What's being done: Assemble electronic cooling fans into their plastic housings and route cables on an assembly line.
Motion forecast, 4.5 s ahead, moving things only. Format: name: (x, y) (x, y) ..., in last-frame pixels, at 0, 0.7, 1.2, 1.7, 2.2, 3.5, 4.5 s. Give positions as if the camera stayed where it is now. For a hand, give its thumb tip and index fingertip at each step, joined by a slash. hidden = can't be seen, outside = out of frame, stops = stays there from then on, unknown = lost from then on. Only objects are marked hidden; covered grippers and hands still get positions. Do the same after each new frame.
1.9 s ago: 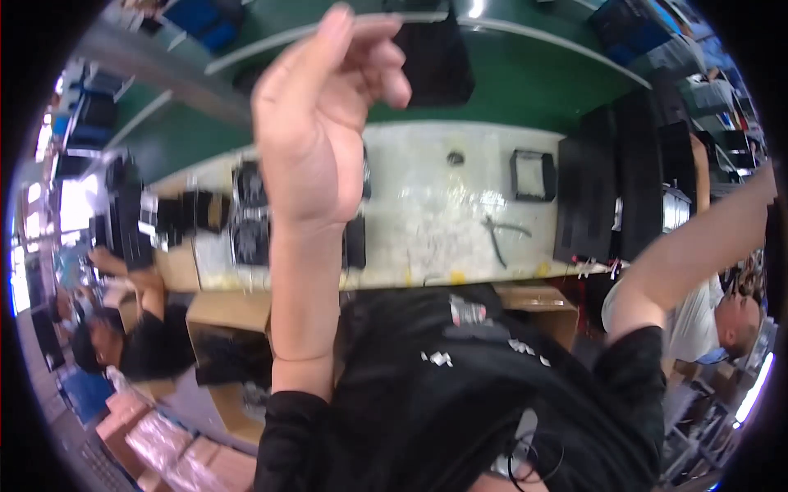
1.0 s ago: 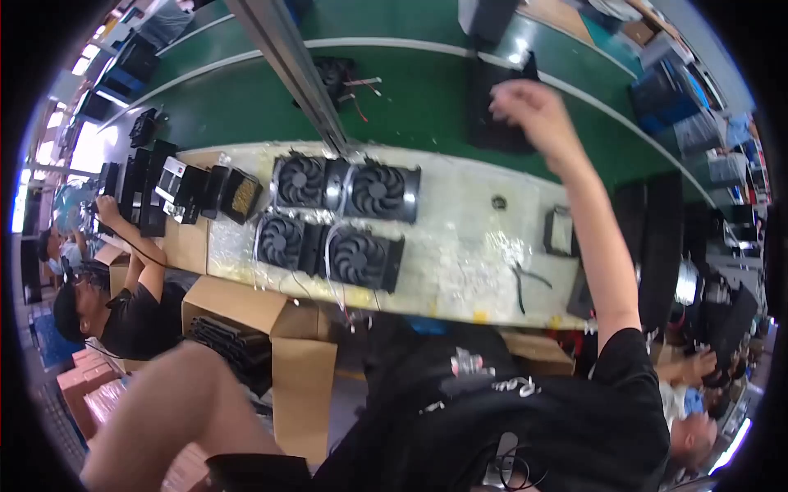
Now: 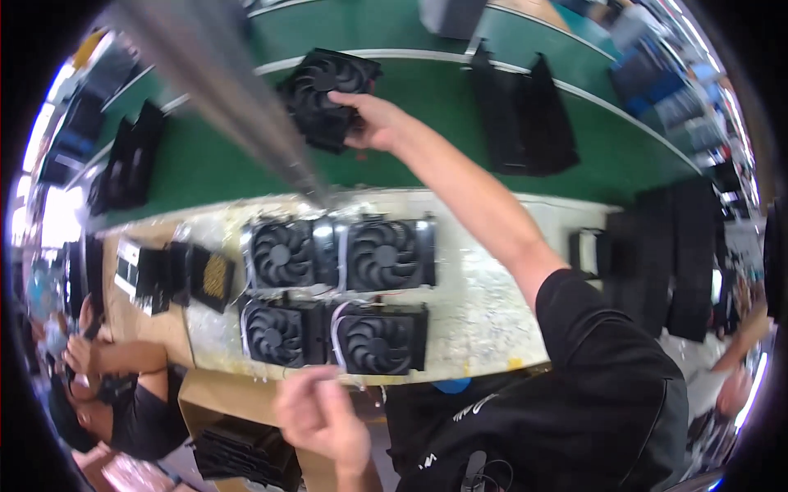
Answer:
black cooling fan assembly with cables: (327, 96) (576, 337) (562, 340) (562, 382) (552, 456) (513, 338) (511, 339)
black U-shaped plastic housing: (523, 119) (545, 121) (427, 107) (561, 249) stops
left hand: (322, 382)/(308, 372) (527, 124)/(490, 118) (396, 104)/(396, 104) (547, 414)/(569, 320) (515, 441)/(511, 411) (466, 337)/(460, 321) (462, 335)/(460, 317)
right hand: (333, 97)/(331, 102) (589, 375)/(561, 346) (570, 376)/(549, 348) (546, 392)/(543, 349) (543, 429)/(547, 404) (593, 262)/(594, 252) (584, 236)/(587, 235)

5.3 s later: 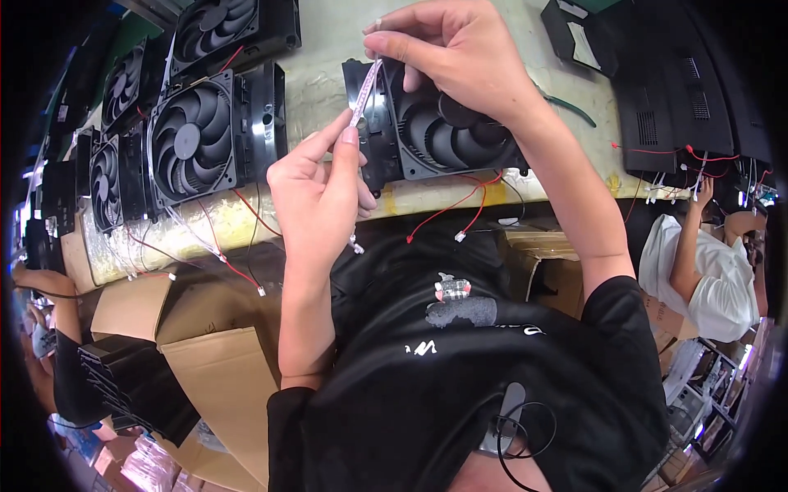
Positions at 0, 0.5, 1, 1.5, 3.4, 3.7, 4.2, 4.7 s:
small white cable tie: (374, 43) (368, 76) (368, 121) (360, 126) (371, 125) (369, 127) (371, 128) (369, 121)
left hand: (352, 133)/(357, 114) (352, 134)/(358, 117) (366, 169)/(368, 128) (352, 134)/(362, 129) (375, 140)/(364, 110) (372, 137)/(362, 106) (373, 139)/(363, 107) (378, 132)/(371, 113)
right hand: (379, 35)/(370, 39) (372, 74)/(366, 61) (386, 113)/(380, 101) (388, 118)/(387, 111) (382, 114)/(357, 82) (383, 106)/(353, 77) (385, 111)/(345, 84) (381, 104)/(341, 51)

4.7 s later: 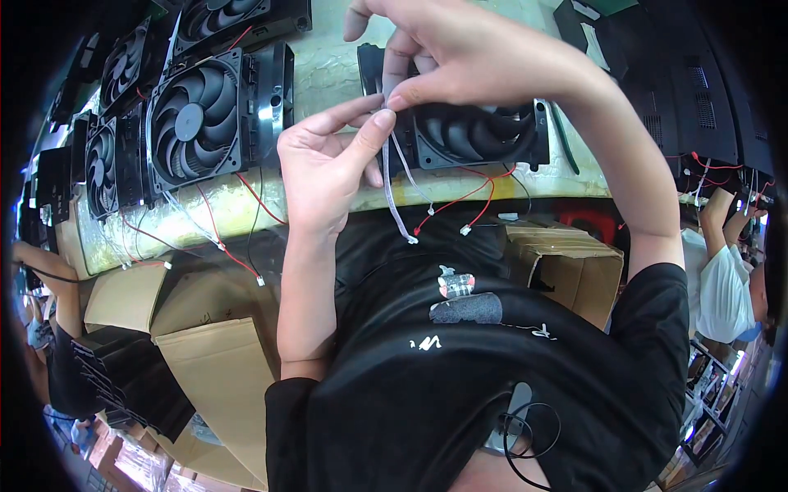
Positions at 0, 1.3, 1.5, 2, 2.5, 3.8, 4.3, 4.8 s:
green-handled cutting pliers: (561, 128) (561, 128) (561, 128) (561, 128) (459, 138) (565, 110) (565, 110) hidden
small white cable tie: (385, 107) (379, 125) (383, 134) (371, 133) (371, 125) hidden hidden hidden
left hand: (393, 119)/(385, 99) (376, 138)/(379, 122) (375, 136)/(378, 118) (374, 137)/(371, 126) (354, 130)/(355, 121) (273, 216)/(261, 216) (298, 288)/(287, 280) unknown
right hand: (402, 89)/(362, 33) (403, 127)/(399, 115) (405, 145)/(401, 140) (544, 131)/(569, 103) (509, 159)/(466, 102) outside outside outside

